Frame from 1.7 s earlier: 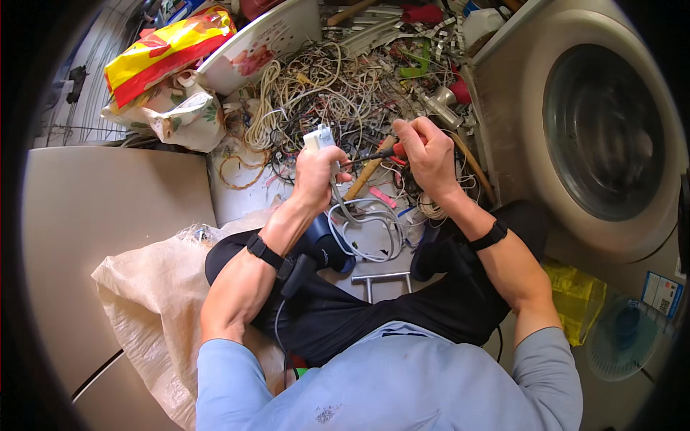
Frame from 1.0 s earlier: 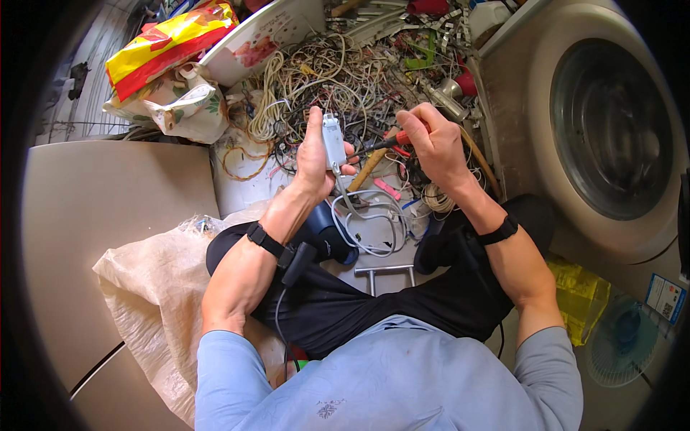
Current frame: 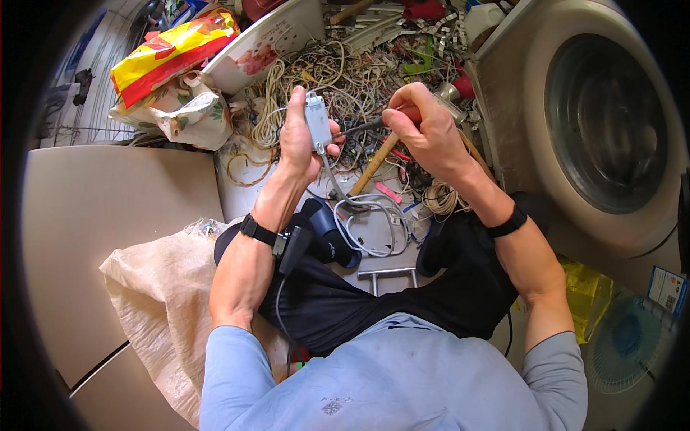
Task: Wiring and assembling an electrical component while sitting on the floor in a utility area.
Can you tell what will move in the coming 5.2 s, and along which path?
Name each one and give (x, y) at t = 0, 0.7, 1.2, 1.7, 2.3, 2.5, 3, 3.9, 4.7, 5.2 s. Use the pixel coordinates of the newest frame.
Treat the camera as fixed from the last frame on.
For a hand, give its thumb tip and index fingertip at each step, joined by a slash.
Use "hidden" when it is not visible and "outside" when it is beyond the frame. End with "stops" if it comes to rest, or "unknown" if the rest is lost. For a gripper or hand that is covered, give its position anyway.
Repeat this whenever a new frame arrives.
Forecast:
white electrical box with grey cable: (318, 122) (319, 122) (318, 133) (316, 139) (319, 143) (315, 140) (316, 134) (309, 117) (317, 119) (317, 116)
red-handled screwdriver: (381, 123) (377, 116) (373, 128) (364, 136) (371, 131) (367, 129) (371, 126) (376, 108) (384, 114) (408, 103)
left hand: (295, 90)/(326, 112) (292, 90)/(330, 111) (296, 97)/(326, 118) (299, 103)/(323, 125) (299, 111)/(324, 130) (295, 107)/(321, 126) (294, 101)/(321, 122) (285, 84)/(316, 102) (287, 88)/(328, 103) (281, 86)/(335, 100)
right hand: (386, 111)/(395, 107) (380, 105)/(387, 92) (378, 115)/(380, 104) (373, 126)/(378, 110) (377, 120)/(384, 113) (369, 117)/(378, 116) (377, 117)/(380, 99) (386, 103)/(387, 90) (398, 108)/(396, 83) (428, 91)/(426, 81)

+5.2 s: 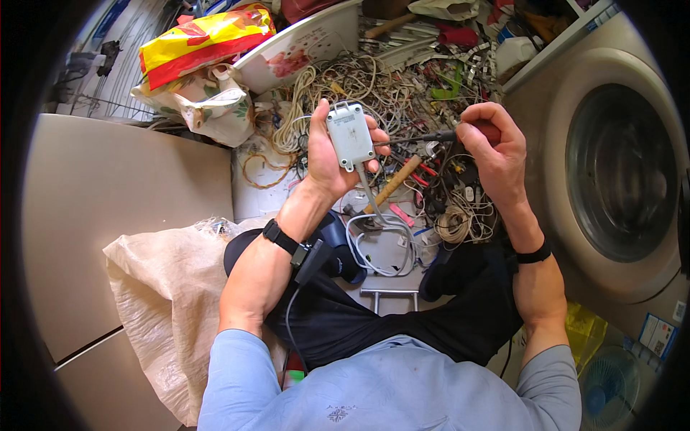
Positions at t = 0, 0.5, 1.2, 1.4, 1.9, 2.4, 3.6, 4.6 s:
red-handled screwdriver: (443, 137) (424, 148) (414, 162) (409, 171) (407, 178) (398, 174) (393, 193) (391, 193)
left hand: (318, 99)/(370, 121) (322, 99)/(373, 121) (319, 106)/(369, 124) (321, 107)/(369, 125) (328, 109)/(372, 127) (333, 110)/(367, 127) (358, 117)/(361, 133) (360, 120)/(360, 140)
right hand: (464, 129)/(463, 118) (448, 140)/(448, 134) (432, 159)/(435, 153) (426, 169)/(426, 163) (422, 185)/(422, 178) (411, 185)/(414, 180) (395, 202)/(378, 190) (383, 199)/(375, 180)

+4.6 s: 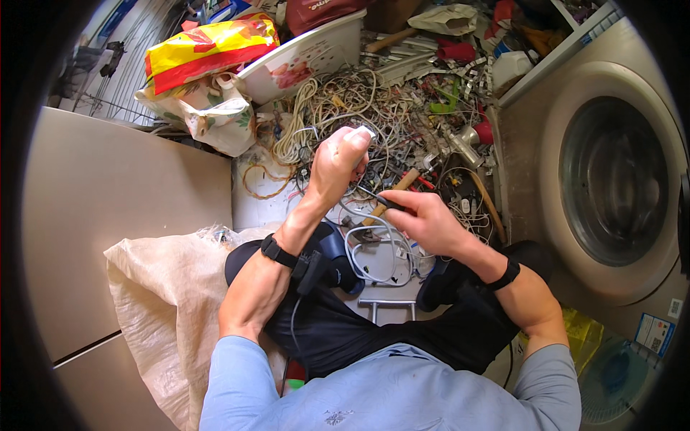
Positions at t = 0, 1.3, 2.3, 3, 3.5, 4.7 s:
white electrical box with grey cable: (363, 141) (350, 133) hidden (360, 143) (358, 150) (360, 144)
red-handled screwdriver: (392, 205) (387, 200) (375, 201) (384, 203) (408, 176) (409, 155)
left hand: (365, 134)/(363, 153) (357, 125)/(360, 138) (368, 135)/(363, 159) (365, 141)/(362, 156) (350, 124)/(363, 144) (346, 115)/(364, 137)
right hand: (385, 210)/(377, 192) (387, 208)/(381, 186) (397, 223)/(382, 196) (385, 219)/(374, 196) (428, 132)/(417, 142) (420, 134)/(429, 138)

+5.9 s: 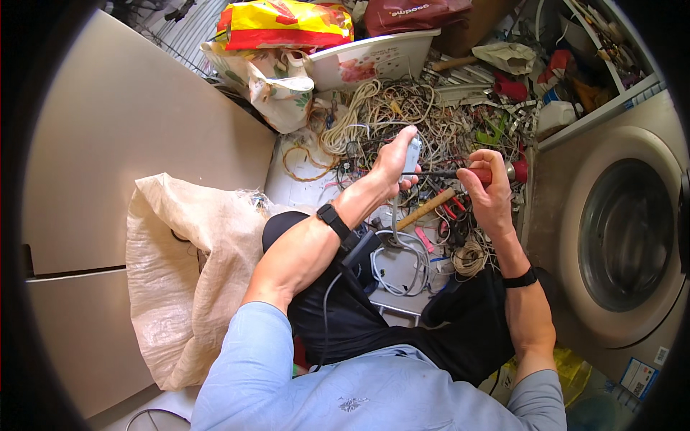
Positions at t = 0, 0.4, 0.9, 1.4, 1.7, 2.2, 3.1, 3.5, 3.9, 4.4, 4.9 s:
left hand: (411, 127)/(417, 154) (413, 127)/(420, 153) (414, 125)/(420, 149) (413, 125)/(418, 150) (412, 124)/(423, 150) (415, 120)/(426, 150) (414, 122)/(436, 148) (415, 119)/(437, 142) (410, 119)/(432, 140) (408, 118)/(432, 146) (408, 119)/(427, 147)
right hand: (464, 168)/(472, 160) (470, 159)/(476, 159) (478, 159)/(477, 162) (466, 165)/(473, 161) (467, 170)/(476, 160) (475, 168)/(480, 160) (456, 177)/(466, 176) (451, 189)/(464, 178) (453, 187)/(465, 179) (461, 177)/(467, 165) (459, 174)/(470, 165)

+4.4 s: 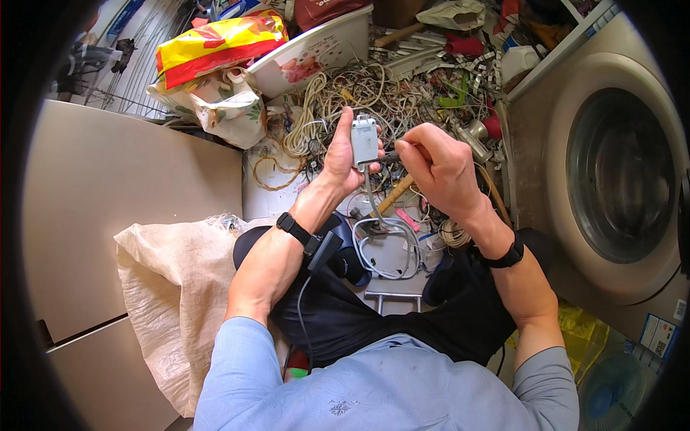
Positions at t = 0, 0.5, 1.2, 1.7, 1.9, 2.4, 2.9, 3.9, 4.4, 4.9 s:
red-handled screwdriver: (399, 156) (400, 157) (404, 157) (401, 155) (404, 157) (412, 156) (420, 155) (433, 136) (436, 138) (414, 155)
left hand: (343, 106)/(378, 127) (343, 107)/(374, 129) (346, 107)/(375, 130) (342, 108)/(371, 129) (343, 107)/(372, 129) (332, 104)/(367, 125) (327, 102)/(376, 122) (358, 122)/(385, 122) (357, 132)/(382, 111) (381, 142)/(375, 115)
right hand: (407, 153)/(408, 139) (404, 150)/(413, 138) (412, 148)/(411, 123) (411, 149)/(409, 128) (416, 150)/(413, 126) (423, 151)/(423, 142) (435, 148)/(435, 143) (445, 136)/(448, 132) (450, 139)/(453, 135) (424, 165)/(424, 152)

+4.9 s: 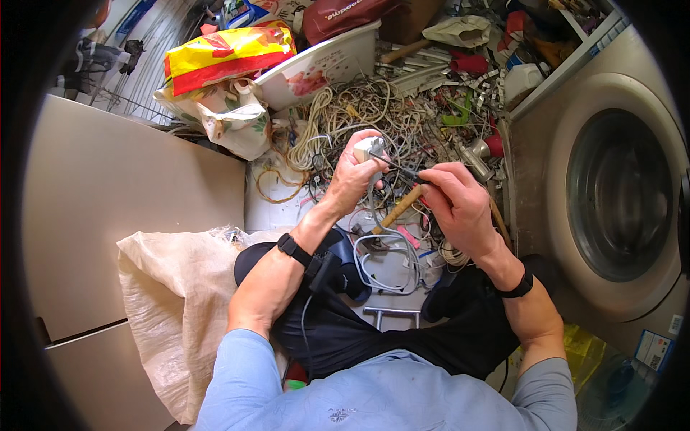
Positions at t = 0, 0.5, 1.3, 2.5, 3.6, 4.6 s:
white electrical box with grey cable: (370, 155) (365, 151) (371, 156) (351, 171) (314, 131) (269, 123)
left hand: (387, 162)/(382, 135) (387, 146)/(377, 138) (392, 164)/(386, 146) (349, 180)/(348, 171) (338, 135)/(327, 122) (276, 113)/(270, 94)
right hand: (428, 188)/(429, 175) (424, 193)/(414, 177) (424, 186)/(414, 171) (378, 232)/(380, 219) (387, 195)/(391, 182) (448, 197)/(453, 191)

